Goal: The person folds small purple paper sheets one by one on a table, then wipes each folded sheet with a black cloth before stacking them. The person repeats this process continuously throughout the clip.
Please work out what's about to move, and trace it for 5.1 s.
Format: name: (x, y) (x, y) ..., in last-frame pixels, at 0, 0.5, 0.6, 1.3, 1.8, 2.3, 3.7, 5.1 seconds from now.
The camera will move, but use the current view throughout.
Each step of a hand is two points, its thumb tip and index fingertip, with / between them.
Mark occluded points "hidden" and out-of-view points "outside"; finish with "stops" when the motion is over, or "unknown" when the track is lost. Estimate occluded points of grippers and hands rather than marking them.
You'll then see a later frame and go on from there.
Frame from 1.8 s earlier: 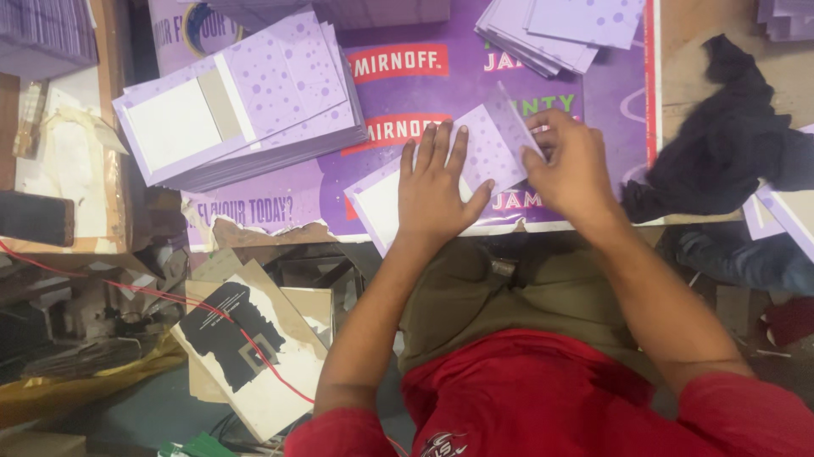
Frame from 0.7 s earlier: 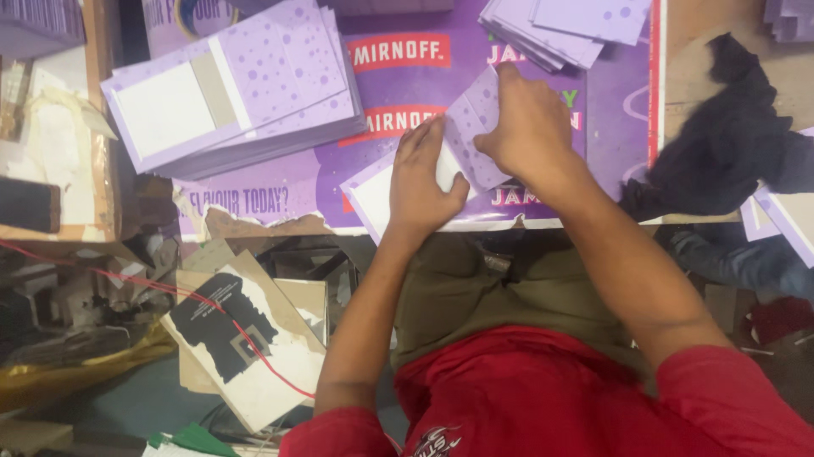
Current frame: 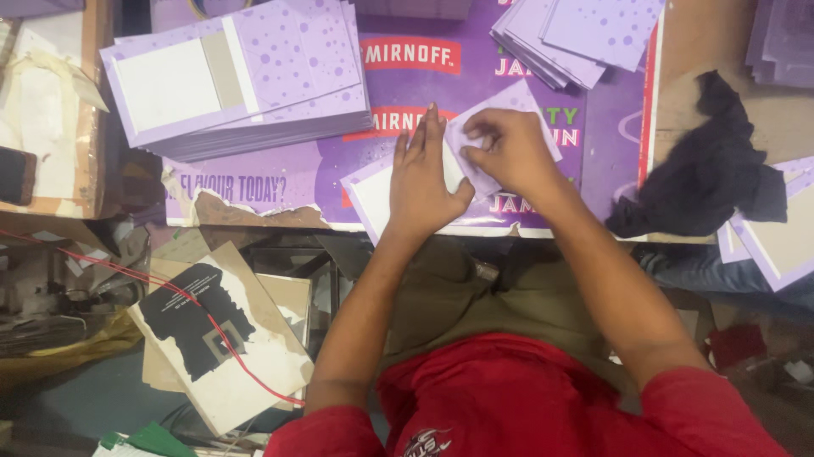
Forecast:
purple dotted paper sheet with white panel: (448, 169) (450, 174) (450, 170) (454, 178) (452, 176) (449, 176) (230, 63) (233, 91)
purple dotted paper sheet with white panel: (605, 23) (605, 23) (605, 23) (605, 23) (605, 23) (605, 23) outside (481, 203)
left hand: (464, 187)/(429, 110) (454, 183)/(416, 108) (454, 182)/(417, 109) (451, 183)/(439, 120) (469, 168)/(444, 125) (478, 169)/(452, 118) (242, 34)/outside (382, 198)/(382, 179)
right hand: (469, 156)/(475, 130) (461, 152)/(464, 149) (476, 179)/(476, 177) (467, 162)/(474, 157) (488, 227)/(497, 221) (513, 171)/(525, 145) (598, 23)/(613, 33) (559, 259)/(597, 218)

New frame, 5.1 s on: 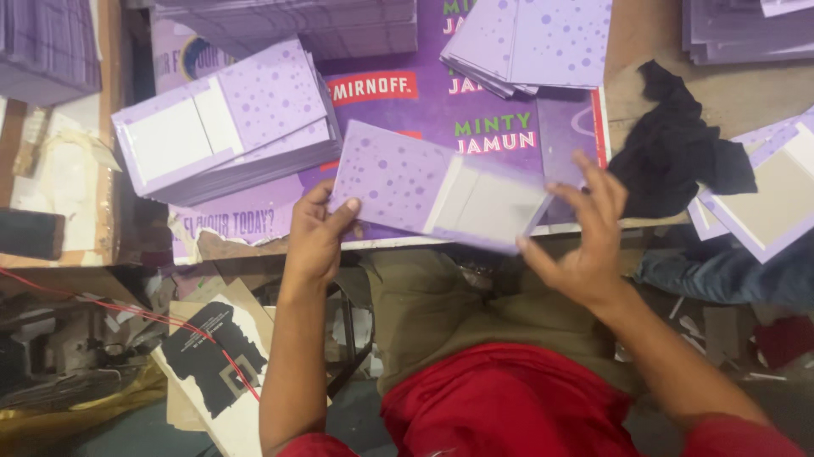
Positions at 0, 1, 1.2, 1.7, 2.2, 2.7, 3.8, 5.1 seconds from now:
purple dotted paper sheet with white panel: (440, 188) (424, 191) (422, 188) (418, 189) (412, 195) (408, 199) (395, 199) (390, 196)
left hand: (355, 198)/(354, 181) (474, 225)/(438, 158) (473, 224)/(445, 157) (472, 222)/(445, 155) (472, 223)/(446, 159) (470, 222)/(440, 160) (371, 216)/(314, 201) (424, 234)/(385, 172)
right hand: (526, 235)/(554, 189) (493, 188)/(516, 160) (473, 153)/(500, 121) (495, 212)/(520, 172) (467, 140)/(492, 121) (487, 204)/(516, 179) (447, 190)/(471, 133) (414, 162)/(436, 117)

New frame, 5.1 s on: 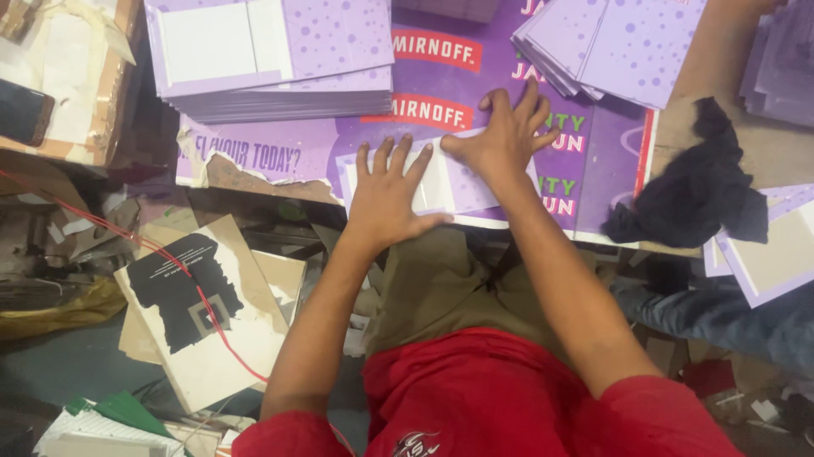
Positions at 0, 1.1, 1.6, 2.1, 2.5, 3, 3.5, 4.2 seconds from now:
right hand: (448, 147)/(483, 108) (457, 159)/(483, 117) (452, 143)/(483, 95) (457, 221)/(490, 149) (457, 202)/(488, 134) (458, 190)/(483, 130) (450, 126)/(475, 96) (494, 143)/(484, 130)

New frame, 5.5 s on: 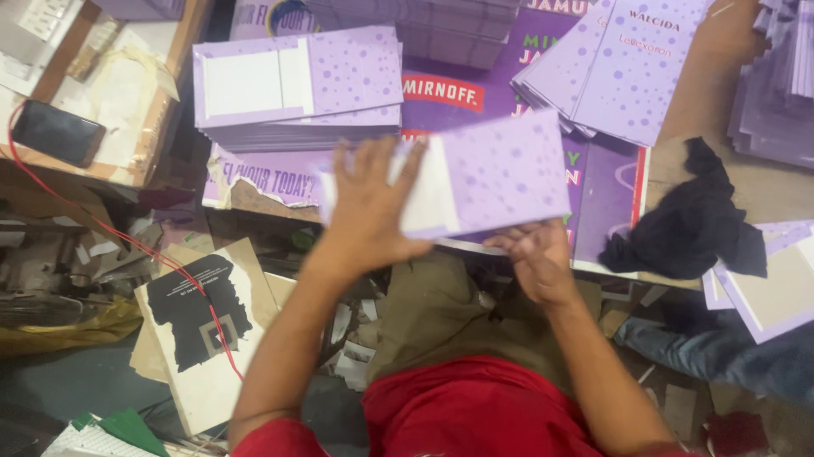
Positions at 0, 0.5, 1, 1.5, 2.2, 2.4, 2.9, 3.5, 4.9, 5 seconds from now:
purple dotted paper sheet with white panel: (445, 178) (300, 59) stops
purple dotted paper sheet with white panel: (640, 53) (652, 32) (658, 27) (668, 18) outside (676, 0) (527, 237) (548, 236) (501, 189) (500, 185)
left hand: (431, 247)/(420, 141) (290, 132)/(277, 21) (297, 132)/(279, 21) (298, 132)/(278, 22) (297, 133)/(276, 23) (297, 131)/(274, 22) (379, 161)/(365, 130) (495, 248)/(478, 221) (510, 259)/(514, 180) (510, 257)/(512, 181)
right hand: (519, 238)/(526, 199) (646, 88)/(661, 97) (636, 88)/(660, 90) (642, 81)/(670, 82) (712, 57)/(711, 68) (715, 98)/(715, 90) (566, 274)/(557, 266) (574, 225)/(619, 198) (521, 188)/(552, 169) (521, 178)/(548, 157)

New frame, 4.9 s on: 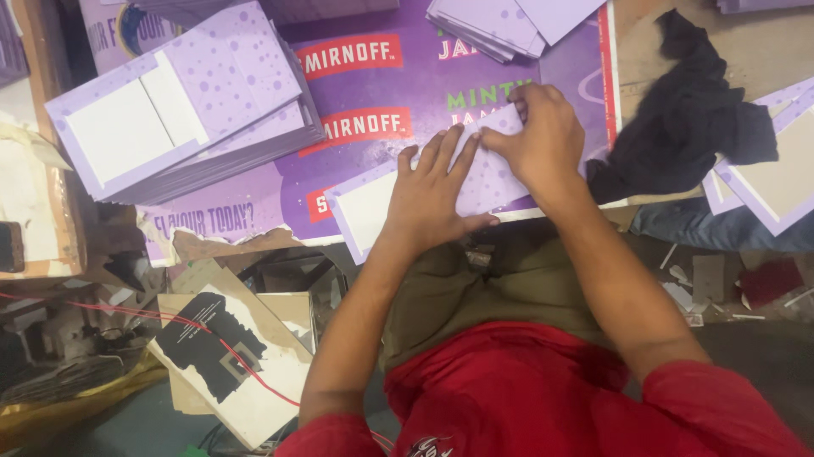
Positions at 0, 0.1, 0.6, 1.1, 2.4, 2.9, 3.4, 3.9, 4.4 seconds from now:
purple dotted paper sheet with white panel: (435, 182) (433, 177) (428, 178) (429, 182) (427, 193) (429, 197) (435, 186) (404, 211) (401, 211)
left hand: (492, 224)/(472, 136) (491, 222)/(469, 137) (490, 211)/(480, 137) (492, 214)/(470, 139) (480, 211)/(473, 149) (482, 213)/(459, 144) (486, 210)/(448, 161) (452, 226)/(442, 189) (451, 220)/(424, 161)
right hand: (485, 138)/(515, 104) (482, 126)/(507, 91) (506, 201)/(534, 150) (484, 119)/(508, 83) (487, 194)/(494, 158) (496, 199)/(493, 163) (519, 153)/(512, 145) (456, 225)/(453, 187) (460, 205)/(460, 176)

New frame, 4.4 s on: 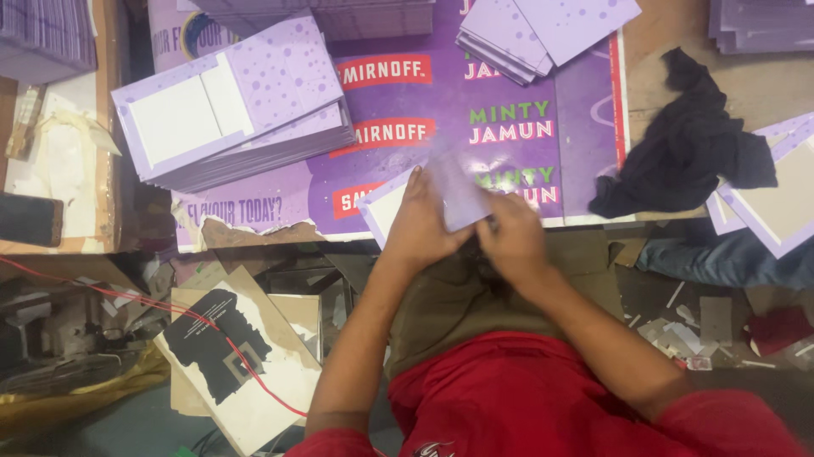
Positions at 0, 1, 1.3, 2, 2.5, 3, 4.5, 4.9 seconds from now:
purple dotted paper sheet with white panel: (432, 203) (489, 162) (462, 157) (222, 95) (257, 79) stops
purple dotted paper sheet with white panel: (572, 18) (572, 18) (572, 18) outside outside (605, 102) (481, 157) (477, 152)
left hand: (470, 226)/(448, 169) (407, 182)/(355, 153) (357, 177)/(327, 147) (111, 103)/(51, 88) (253, 149)/(243, 144) (451, 136)/(436, 121) (491, 133)/(485, 113) (499, 144)/(486, 106)
right hand: (479, 212)/(481, 185) (530, 171)/(522, 152) (534, 168)/(537, 129) (601, 6)/outside (677, 47)/(683, 40) (632, 192)/(633, 185) (520, 195)/(550, 158) (506, 122)/(531, 96)

